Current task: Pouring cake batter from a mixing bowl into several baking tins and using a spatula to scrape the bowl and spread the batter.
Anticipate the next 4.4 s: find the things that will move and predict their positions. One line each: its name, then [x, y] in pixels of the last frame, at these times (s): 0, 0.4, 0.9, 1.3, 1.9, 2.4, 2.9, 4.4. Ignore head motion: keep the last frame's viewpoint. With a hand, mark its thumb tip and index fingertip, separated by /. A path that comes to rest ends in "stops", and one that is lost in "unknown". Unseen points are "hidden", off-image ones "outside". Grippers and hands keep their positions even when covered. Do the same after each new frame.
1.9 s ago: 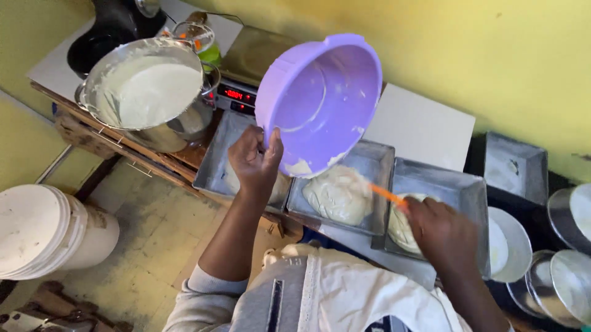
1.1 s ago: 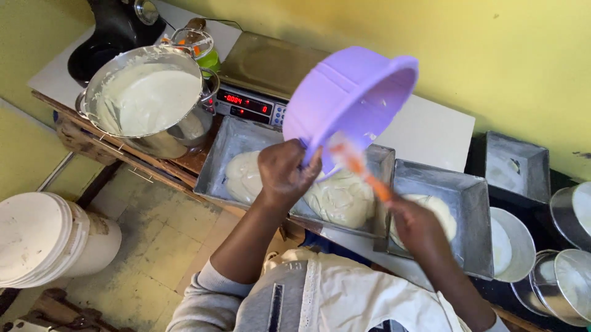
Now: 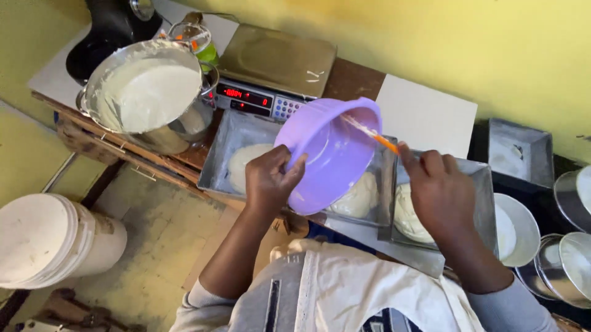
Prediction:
purple plastic bowl: [329, 154] [335, 143] [339, 149] [341, 158] [324, 132] [278, 57] [273, 43] [273, 43]
orange-handled spatula: [377, 137] [328, 195] [361, 177] [341, 170] [359, 159] [450, 219] [456, 226] [360, 190]
square metal baking tin: [443, 208] [443, 208] [443, 208] [443, 208] [443, 208] [443, 208] [440, 203] [461, 196]
left hand: [304, 159]/[287, 173] [301, 166]/[287, 187] [298, 176]/[283, 190] [290, 155]/[283, 173] [277, 130]/[272, 142] [251, 76]/[253, 80] [356, 172]/[358, 172] [275, 209]/[279, 211]
right hand: [416, 171]/[403, 154] [358, 217]/[345, 203] [378, 194]/[367, 186] [376, 197]/[364, 176] [392, 194]/[383, 177] [451, 251]/[454, 246] [440, 248]/[437, 268] [368, 214]/[370, 199]

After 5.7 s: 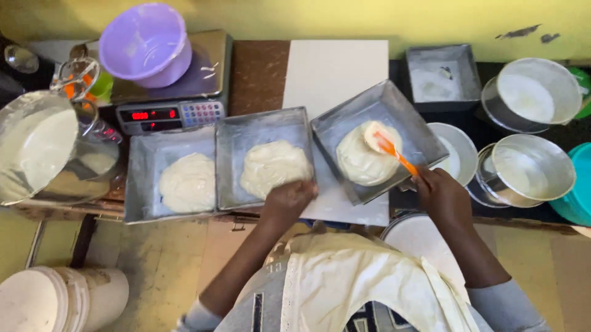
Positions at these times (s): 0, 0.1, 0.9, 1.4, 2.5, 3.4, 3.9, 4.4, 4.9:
orange-handled spatula: [397, 155] [410, 143] [420, 166] [376, 171] [387, 150] [397, 155] [380, 171] [360, 159] [393, 171]
square metal baking tin: [379, 141] [379, 139] [393, 149] [389, 148] [392, 154] [390, 153] [385, 147] stops
left hand: [318, 193]/[312, 193] [340, 137]/[334, 140] [350, 159]/[342, 158] [372, 196]/[355, 186] [365, 184]/[355, 189] [344, 172]/[325, 152] [366, 185]/[346, 192] [349, 167]/[331, 159] [362, 182]/[340, 158]
right hand: [413, 177]/[418, 171] [426, 168]/[430, 162] [441, 195]/[435, 191] [396, 191]/[391, 176] [407, 172]/[397, 157] [422, 176]/[409, 166] [404, 176]/[396, 175] [387, 175]/[378, 166] [421, 180]/[413, 179]

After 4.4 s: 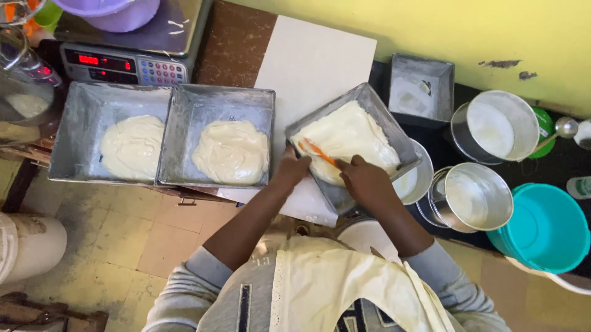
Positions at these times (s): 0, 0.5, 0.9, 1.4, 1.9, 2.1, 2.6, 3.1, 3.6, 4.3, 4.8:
orange-handled spatula: [321, 154] [351, 173] [336, 172] [354, 134] [320, 148] [327, 146] [368, 153] [372, 160] [369, 158] [362, 168] [373, 158]
square metal baking tin: [352, 148] [352, 145] [357, 147] [350, 146] [353, 145] [347, 149] [345, 149] [339, 152] [337, 155] [339, 154] [334, 152]
left hand: [310, 159]/[294, 147] [316, 178]/[301, 149] [292, 143]/[301, 120] [325, 171]/[289, 157] [319, 153]/[302, 129] [305, 133]/[299, 115] [303, 124]/[301, 108] [301, 129]/[293, 105] [265, 157]/[251, 136] [223, 184]/[206, 166] [243, 181]/[230, 160]
right hand: [344, 175]/[337, 164] [374, 186]/[369, 183] [361, 188]/[353, 181] [363, 156]/[362, 144] [334, 170]/[333, 157] [340, 167]/[340, 156] [393, 172]/[382, 162] [398, 182]/[395, 180] [389, 182]/[396, 186] [383, 188]/[387, 199] [368, 180]/[374, 194]

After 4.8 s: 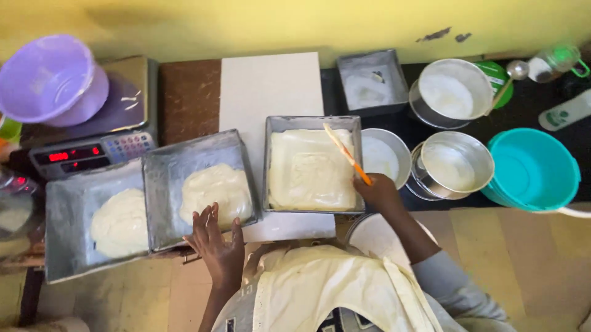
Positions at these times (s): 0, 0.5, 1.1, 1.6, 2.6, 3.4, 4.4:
orange-handled spatula: [351, 159] [469, 223] outside outside [344, 217] [246, 173] [237, 194]
square metal baking tin: [314, 165] [382, 206] outside outside hidden hidden hidden
square metal baking tin: [200, 191] [200, 191] [200, 191] [200, 191] [206, 180] [233, 169] [240, 187]
left hand: [235, 222]/[217, 207] [259, 224]/[247, 208] [279, 241]/[281, 241] [344, 314]/[340, 319] [232, 206]/[198, 212] [242, 215]/[215, 202] [249, 226]/[212, 214]
right hand: [353, 180]/[364, 191] [435, 245]/[444, 257] outside outside [355, 246]/[350, 243] [259, 193]/[261, 177] [259, 208]/[250, 197]

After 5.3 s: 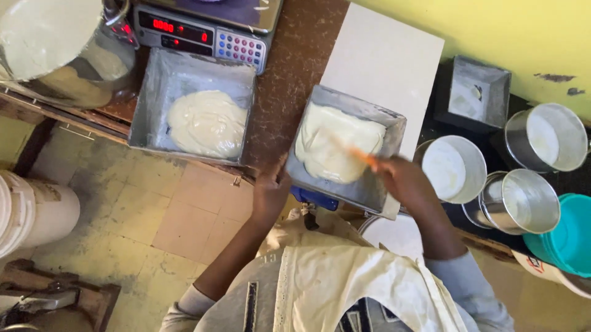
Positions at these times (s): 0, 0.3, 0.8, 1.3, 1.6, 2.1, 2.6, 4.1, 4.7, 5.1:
orange-handled spatula: [358, 154] [350, 157] [320, 160] [369, 157] [365, 153] [342, 172] [348, 138] [333, 157] [311, 157] [316, 167]
square metal baking tin: [346, 149] [341, 151] [340, 151] [338, 153] [334, 158] [335, 153] [331, 154] [331, 153] [329, 148] [332, 152]
left hand: [290, 176]/[287, 156] [302, 189]/[287, 169] [315, 178]/[280, 152] [305, 187]/[288, 164] [320, 205]/[289, 163] [288, 189]/[261, 163] [314, 190]/[278, 172] [274, 177]/[264, 155] [314, 189]/[281, 164] [297, 182]/[278, 155]
right hand: [378, 175]/[370, 170] [367, 168]/[361, 167] [335, 180]/[334, 172] [383, 182]/[379, 175] [376, 175]/[372, 171] [361, 189]/[357, 180] [358, 159]/[357, 157] [348, 179]/[342, 164] [325, 185]/[324, 164] [346, 185]/[333, 169]

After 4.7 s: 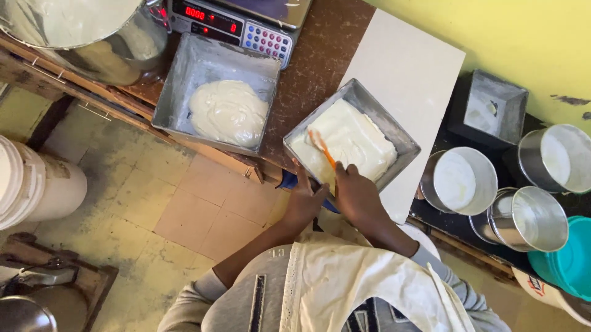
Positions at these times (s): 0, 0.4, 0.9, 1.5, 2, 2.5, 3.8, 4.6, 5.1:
orange-handled spatula: [327, 155] [331, 165] [376, 142] [411, 164] [411, 204] [540, 311] outside [452, 201] [340, 148]
square metal baking tin: [351, 144] [353, 149] [347, 148] [351, 155] [359, 176] [483, 276] hidden hidden hidden
square metal baking tin: [218, 94] [218, 94] [218, 94] [218, 94] [218, 94] [218, 94] [218, 94] [226, 97] [311, 124]
left hand: [329, 186]/[297, 160] [312, 177]/[295, 150] [311, 177]/[297, 154] [324, 194]/[298, 174] [323, 212]/[307, 187] [443, 286]/[431, 240] [370, 275]/[351, 260] [228, 132]/[192, 130] [288, 163]/[260, 138]
right hand: [339, 183]/[339, 163] [360, 185]/[348, 168] [396, 172]/[391, 157] [416, 207]/[417, 204] [415, 229]/[420, 236] [504, 322]/outside [557, 305]/[549, 311] [439, 224]/[426, 226] [355, 177]/[352, 159]

